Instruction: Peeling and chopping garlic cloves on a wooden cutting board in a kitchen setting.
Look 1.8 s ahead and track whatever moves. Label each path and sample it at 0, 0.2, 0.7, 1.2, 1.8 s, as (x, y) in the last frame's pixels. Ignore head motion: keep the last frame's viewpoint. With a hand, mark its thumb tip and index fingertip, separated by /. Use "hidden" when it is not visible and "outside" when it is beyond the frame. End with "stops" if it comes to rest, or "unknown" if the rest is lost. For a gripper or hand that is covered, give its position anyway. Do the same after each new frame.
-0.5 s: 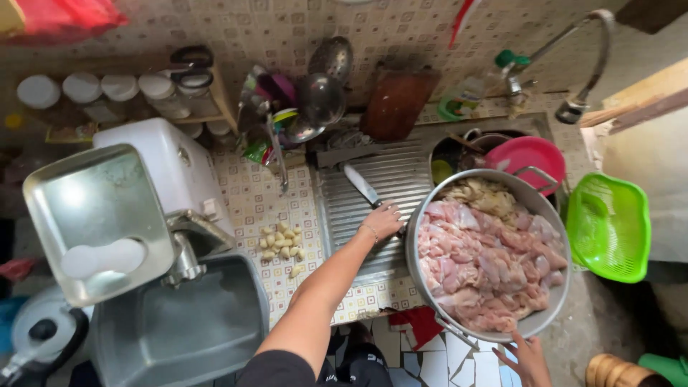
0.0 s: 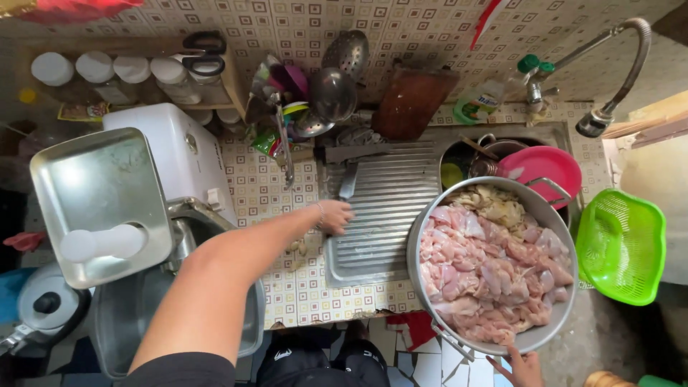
black-handled kitchen knife: (347, 189) (334, 176) (326, 167) stops
large metal pot of raw chicken: (492, 266) (495, 264) (489, 260) (490, 263) (424, 270)
left hand: (333, 227)/(337, 227) (304, 203)/(305, 205) (394, 206)/(384, 206) (415, 223)/(422, 207) (342, 274)/(339, 266)
right hand: (508, 340)/(519, 352) (511, 342)/(522, 357) (500, 340)/(496, 345) (495, 339)/(496, 342) (468, 336)/(474, 334)

